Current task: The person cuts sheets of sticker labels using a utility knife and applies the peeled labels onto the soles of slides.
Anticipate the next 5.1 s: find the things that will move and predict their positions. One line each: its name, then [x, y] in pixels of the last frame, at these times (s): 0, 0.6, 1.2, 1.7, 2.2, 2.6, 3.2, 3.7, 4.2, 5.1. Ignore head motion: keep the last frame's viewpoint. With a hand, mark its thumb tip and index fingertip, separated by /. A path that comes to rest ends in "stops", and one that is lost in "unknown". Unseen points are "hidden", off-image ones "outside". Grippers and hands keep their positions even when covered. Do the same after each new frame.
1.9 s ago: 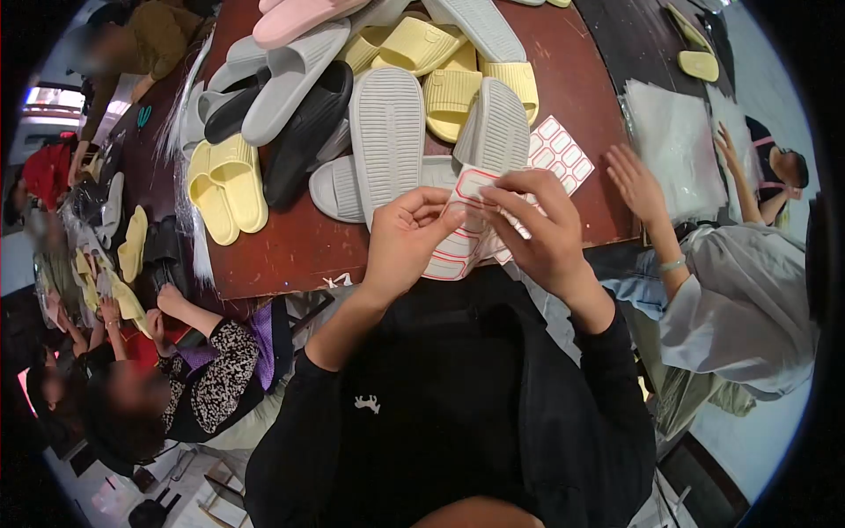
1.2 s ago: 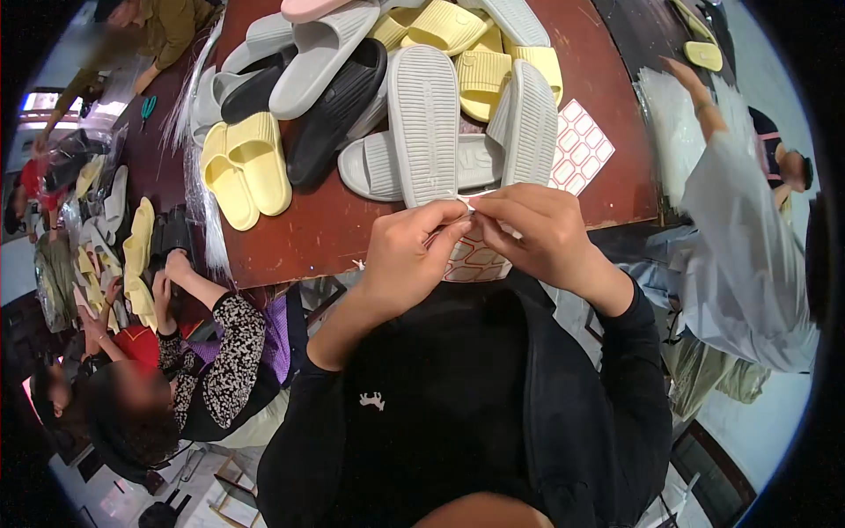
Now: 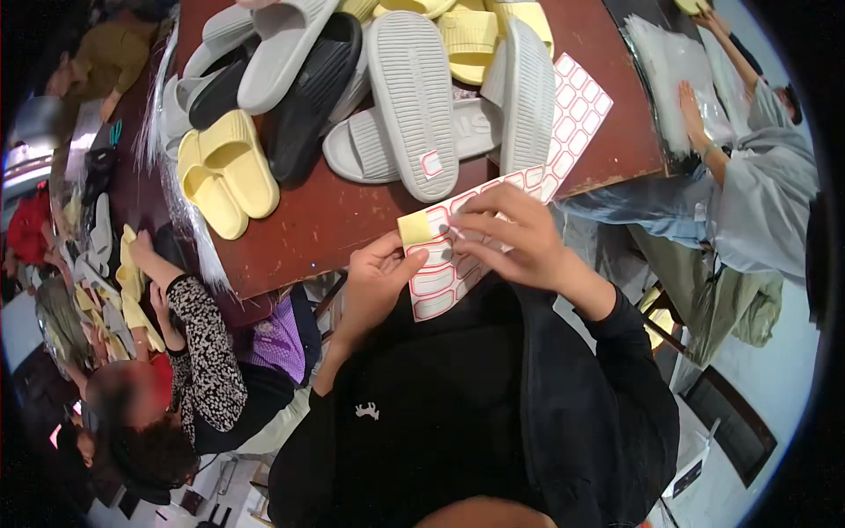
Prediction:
sheet of red-bordered sticker labels: [456, 251] [533, 246] [560, 258] [512, 223] [482, 210] [553, 219] [583, 195] [474, 195] [382, 182] [470, 195]
gray slide: [412, 106] [412, 106] [412, 106] [412, 106] [401, 84] [422, 90] [668, 9] outside stops
gray slide: [523, 99] [523, 99] [523, 99] [542, 105] [461, 102] [485, 84] [687, 7] [677, 4] stops
small red-bordered sticker label: [438, 220] [534, 212] [564, 162] hidden hidden hidden hidden hidden hidden hidden
left hand: [423, 252]/[429, 229] [515, 230]/[516, 221] [500, 290]/[526, 289] [446, 254]/[456, 243] [407, 198]/[420, 173] [490, 225]/[498, 211] [532, 212]/[535, 205] [434, 205]/[441, 188] [337, 201]/[344, 181] [422, 210]/[433, 186]
right hand: [472, 233]/[464, 212] [535, 229]/[540, 213] [580, 174]/[584, 165] [535, 167]/[550, 149] [496, 132]/[499, 110] [508, 123]/[485, 76] [691, 16]/[686, 15] outside outside outside

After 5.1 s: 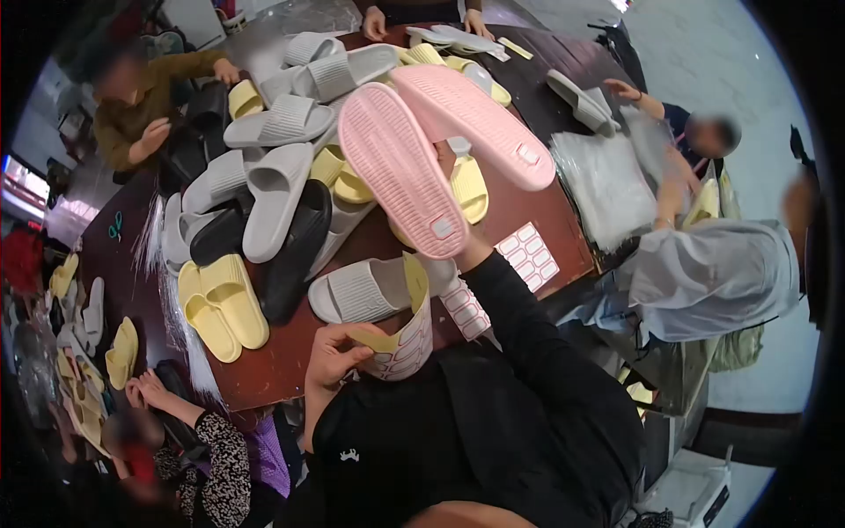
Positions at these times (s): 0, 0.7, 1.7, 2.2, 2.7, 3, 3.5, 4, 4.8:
sheet of red-bordered sticker labels: [407, 341] [462, 338] [353, 321] [339, 314] [351, 330] [407, 314] [403, 351] [369, 338] [379, 373]
pink slide: [403, 169] [517, 126] [604, 154] [604, 154] [604, 154] [604, 154] [604, 154] [604, 154] hidden
pink slide: [475, 125] [549, 135] [588, 123] [588, 123] [588, 123] [588, 123] [588, 123] [588, 123] hidden
gray slide: [277, 201] [277, 201] [277, 214] [291, 206] [357, 143] [398, 189] [421, 216] [415, 245] [415, 245]
gray slide: [222, 181] [222, 181] [222, 181] [251, 173] [286, 92] [388, 94] [467, 174] [461, 189] [461, 189]
small red-bordered sticker label: hidden hidden hidden hidden hidden hidden hidden [369, 299] [378, 355]
left hand: [375, 353]/[381, 337] [416, 366]/[420, 355] [342, 357]/[346, 345] [333, 362]/[336, 349] [351, 381]/[354, 370] [391, 361]/[392, 351] [324, 374]/[333, 365] [337, 335]/[339, 317] [368, 366]/[365, 353]
right hand: [420, 160]/[418, 143] [550, 126]/[551, 120] [265, 171]/[264, 166] [280, 155]/[252, 153] [324, 121]/[318, 105] [407, 150]/[409, 131] [420, 221]/[437, 197] [445, 267]/[443, 244] [387, 361]/[384, 353]

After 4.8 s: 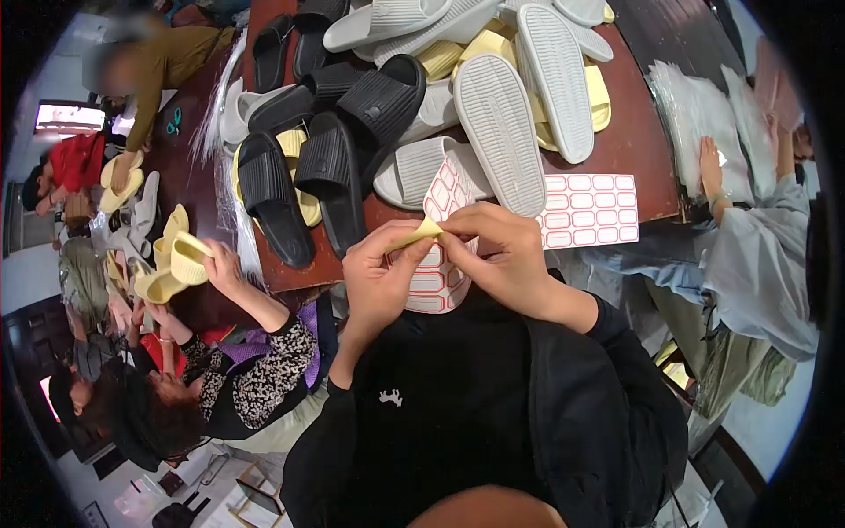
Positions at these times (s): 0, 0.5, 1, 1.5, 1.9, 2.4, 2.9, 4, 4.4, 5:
sheet of red-bordered sticker labels: [438, 251] [431, 256] [429, 237] [406, 221] [421, 219] [462, 225] [495, 205] [472, 186] [434, 180] [426, 174]
small red-bordered sticker label: [441, 227] [457, 212] [496, 205] [530, 190] [523, 199] hidden hidden [528, 189] stops
small red-bordered sticker label: hidden hidden hidden hidden hidden [479, 196] [518, 185] [596, 143] [582, 137] [586, 138]
left hand: [426, 239]/[425, 225] [415, 225]/[420, 216] [393, 217]/[391, 217] [350, 218]/[349, 206] [374, 213]/[369, 213] [435, 223]/[424, 230] [468, 196]/[454, 201] [419, 173]/[415, 166] [372, 178]/[367, 163] [367, 173]/[364, 160]
right hand: [451, 237]/[448, 226] [469, 224]/[464, 211] [519, 212]/[515, 195] [534, 205]/[536, 196] [514, 205]/[517, 195] [480, 208]/[481, 196] [523, 190]/[518, 182] [593, 154]/[598, 151] [582, 142]/[595, 128] [585, 98]/[577, 95]

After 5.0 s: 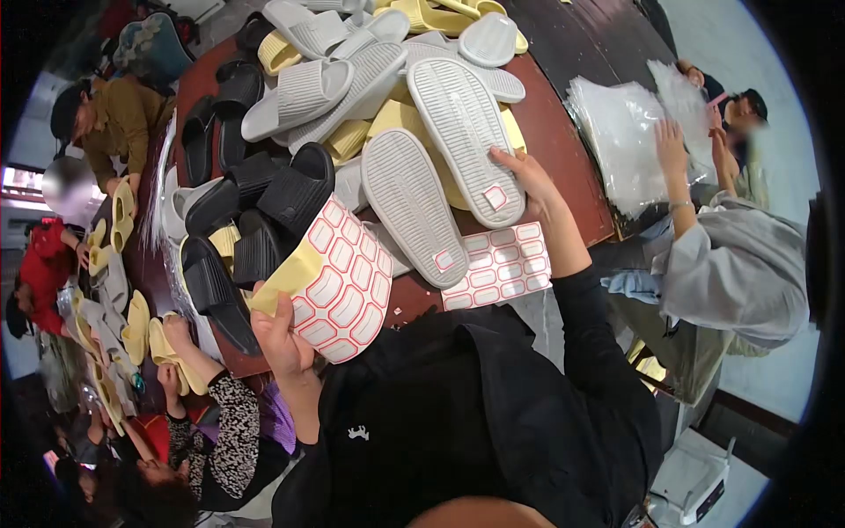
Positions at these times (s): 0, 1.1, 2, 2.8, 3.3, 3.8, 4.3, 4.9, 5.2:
sheet of red-bordered sticker labels: [333, 284] [330, 288] [342, 311] [307, 314] [304, 303] [307, 304] [287, 297] [241, 331] [230, 362]
gray slide: [413, 207] [377, 189] [636, 113] hidden hidden hidden hidden hidden hidden
gray slide: [466, 141] [439, 160] [599, 71] hidden hidden hidden hidden hidden hidden
gray slide: [297, 99] [297, 99] [297, 99] [261, 37] [394, 169] [463, 200] [332, 156] [217, 185] [251, 221]
gray slide: [372, 36] [372, 36] [372, 36] [312, 33] [292, 78] [287, 234] [287, 234] [287, 234] [281, 214]
small red-bordered sticker label: [495, 197] [421, 237] hidden hidden hidden hidden hidden hidden hidden
left hand: [281, 294]/[278, 281] [276, 302]/[276, 284] [316, 298]/[315, 292] [290, 300]/[288, 298] [275, 298]/[276, 299] [265, 308]/[264, 307] [247, 331]/[241, 313] [204, 373]/[201, 354] [196, 384]/[191, 363]
right hand: [488, 159]/[484, 152] [433, 235]/[428, 226] [428, 55]/[435, 32] [308, 37]/[292, 35] [461, 157]/[437, 162] [513, 167]/[495, 167] [380, 132]/[365, 126] [242, 219]/[248, 193] [270, 239]/[278, 207]

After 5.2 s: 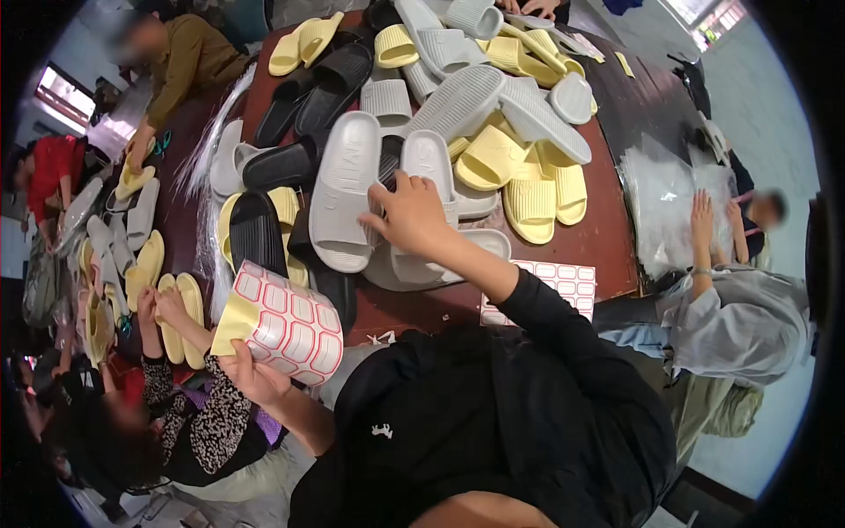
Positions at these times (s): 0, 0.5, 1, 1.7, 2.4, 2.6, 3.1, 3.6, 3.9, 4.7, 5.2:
sheet of red-bordered sticker labels: [281, 326] [333, 315] [484, 257] [474, 245] [458, 245] [456, 244] [458, 253] [470, 255] [468, 252] [464, 306] [475, 308]
gray slide: [346, 189] [511, 126] [574, 136] [652, 140] [654, 145] hidden hidden hidden hidden hidden hidden
gray slide: [428, 185] [500, 210] [554, 209] [669, 185] [650, 160] hidden hidden hidden hidden hidden hidden
gray slide: [544, 119] [544, 119] [544, 119] [544, 119] [528, 104] [530, 98] [568, 61] [552, 131] [540, 156] stops
gray slide: [456, 106] [456, 106] [456, 106] [456, 106] [456, 106] [456, 106] [456, 106] [456, 106] [472, 108] [451, 190] [468, 203]
left hand: [232, 341]/[231, 316] [291, 327]/[288, 320] [456, 293]/[461, 283] [473, 295]/[480, 283] [444, 293]/[443, 285] [442, 295]/[439, 289] [446, 297]/[462, 267] [455, 309]/[457, 303] [450, 309]/[454, 303] [403, 296]/[403, 296] [399, 293]/[410, 283]
right hand: [360, 213]/[378, 185] [553, 175]/[518, 173] [597, 203]/[561, 201] [672, 134]/[675, 139] [540, 120]/[522, 85] [552, 124]/[545, 93] [594, 110]/[600, 87] [533, 134]/[531, 99] [494, 109]/[466, 90] [475, 191]/[447, 171] [559, 217]/[544, 204]

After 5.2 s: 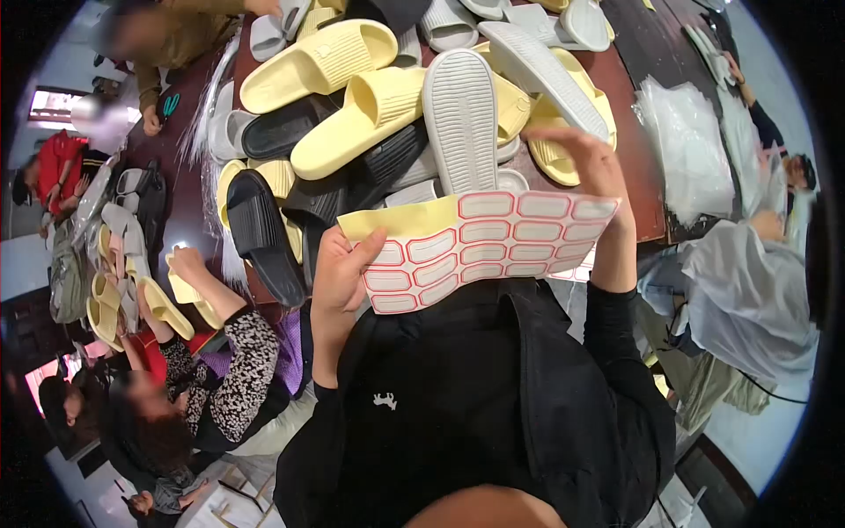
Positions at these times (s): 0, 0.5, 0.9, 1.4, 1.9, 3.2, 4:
sheet of red-bordered sticker labels: [469, 246] [498, 262] [506, 248] [502, 229] [473, 236] [332, 260] [455, 239]
small red-bordered sticker label: hidden hidden [497, 233] [510, 235] [477, 247] [492, 206] hidden
left hand: [379, 231]/[393, 219] [474, 238]/[474, 219] [490, 231]/[489, 231] [471, 241]/[475, 229] [439, 248]/[443, 233] [288, 270]/[279, 233] [434, 231]/[438, 206]
right hand: [566, 140]/[548, 125] [527, 234]/[518, 222] [504, 240]/[509, 217] [522, 241]/[522, 230] [485, 262]/[488, 254] [498, 221]/[502, 214] [481, 242]/[493, 204]

